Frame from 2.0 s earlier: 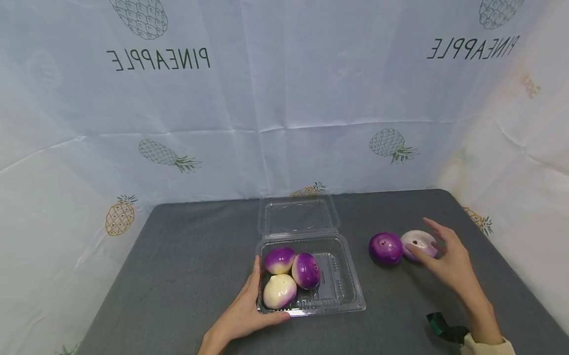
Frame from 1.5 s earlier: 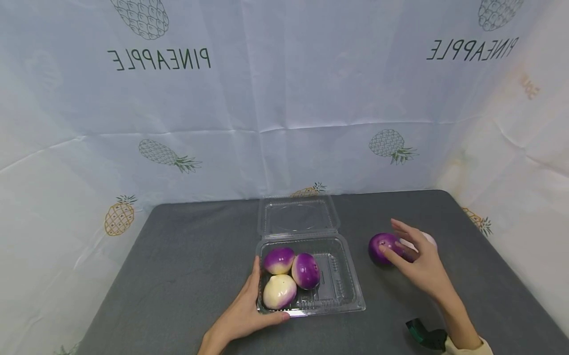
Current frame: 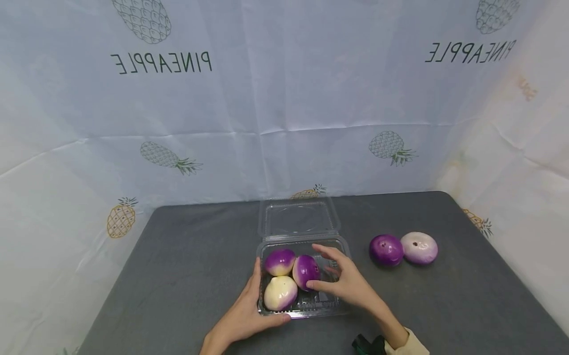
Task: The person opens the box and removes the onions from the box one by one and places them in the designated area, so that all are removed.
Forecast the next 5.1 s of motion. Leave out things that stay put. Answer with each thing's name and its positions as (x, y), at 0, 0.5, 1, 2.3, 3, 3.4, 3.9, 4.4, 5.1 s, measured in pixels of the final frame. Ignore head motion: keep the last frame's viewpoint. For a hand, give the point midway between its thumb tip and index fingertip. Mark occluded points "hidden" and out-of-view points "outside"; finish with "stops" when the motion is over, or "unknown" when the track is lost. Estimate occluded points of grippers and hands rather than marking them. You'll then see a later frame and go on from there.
purple onion: (307, 273) (307, 271) (308, 272) (313, 267) (318, 262) (323, 258) (334, 256) (356, 253) (401, 242)
right hand: (311, 266) (307, 271) (305, 274) (307, 270) (311, 265) (318, 260) (329, 258) (352, 258) (399, 244)

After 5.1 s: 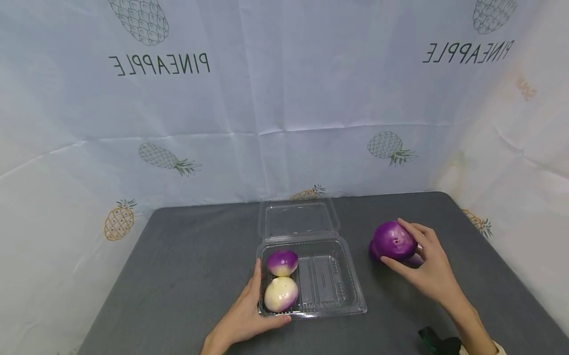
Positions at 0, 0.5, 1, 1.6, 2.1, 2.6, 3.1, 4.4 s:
purple onion: (395, 242) (426, 240) (454, 236) (466, 237) (457, 240) (452, 243) stops
right hand: (393, 243) (426, 241) (454, 234) (464, 233) (460, 241) (453, 245) (451, 247) (455, 237)

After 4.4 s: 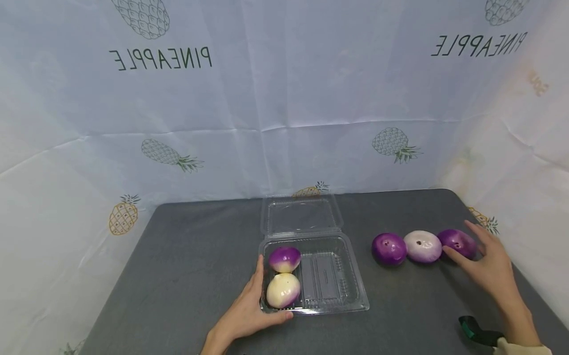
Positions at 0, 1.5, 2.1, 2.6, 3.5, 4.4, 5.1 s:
right hand: (461, 236) (351, 246) (308, 258) (294, 256) (286, 261) stops

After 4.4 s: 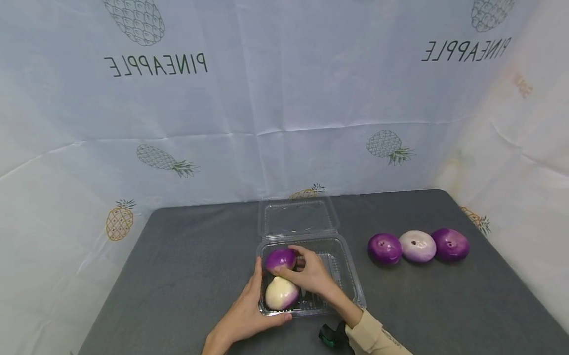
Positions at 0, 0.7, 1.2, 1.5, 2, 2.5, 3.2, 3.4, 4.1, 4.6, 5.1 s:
purple onion: (281, 261) (281, 259) (282, 259) (286, 257) (294, 257) (304, 257) (326, 258) (333, 259) (372, 269) (391, 277) (409, 282)
right hand: (281, 263) (282, 259) (283, 261) (285, 259) (293, 260) (305, 260) (326, 262) (334, 263) (374, 275) (395, 282) (413, 286)

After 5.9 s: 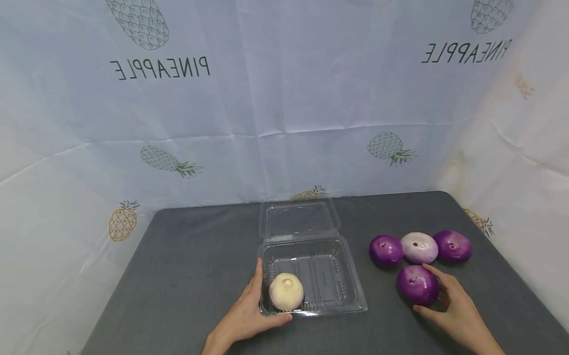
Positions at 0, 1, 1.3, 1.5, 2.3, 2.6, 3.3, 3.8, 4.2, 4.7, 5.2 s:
right hand: (423, 293) (418, 286) (417, 285) (418, 285) (422, 282) (423, 280) (419, 275) (393, 270) (363, 268) (330, 270) (309, 272)

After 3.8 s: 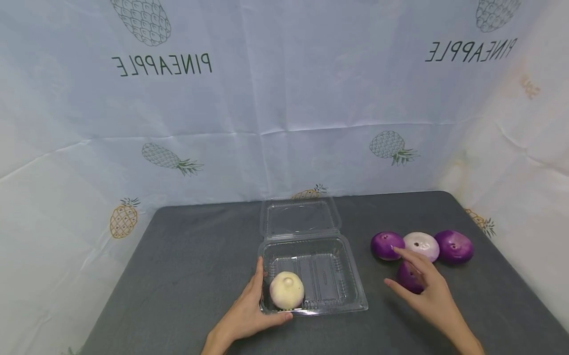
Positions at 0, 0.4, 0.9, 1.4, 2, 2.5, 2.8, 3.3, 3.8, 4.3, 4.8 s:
cream-white onion with purple tinge: (286, 291) (286, 291) (286, 291) (286, 291) (286, 291) (285, 290) (284, 290) (285, 289) (287, 286) (300, 277) (326, 268)
right hand: (394, 270) (364, 267) (331, 270) (310, 271) (287, 280) (280, 287) (276, 291) (276, 291) (277, 288) (293, 276) (319, 269)

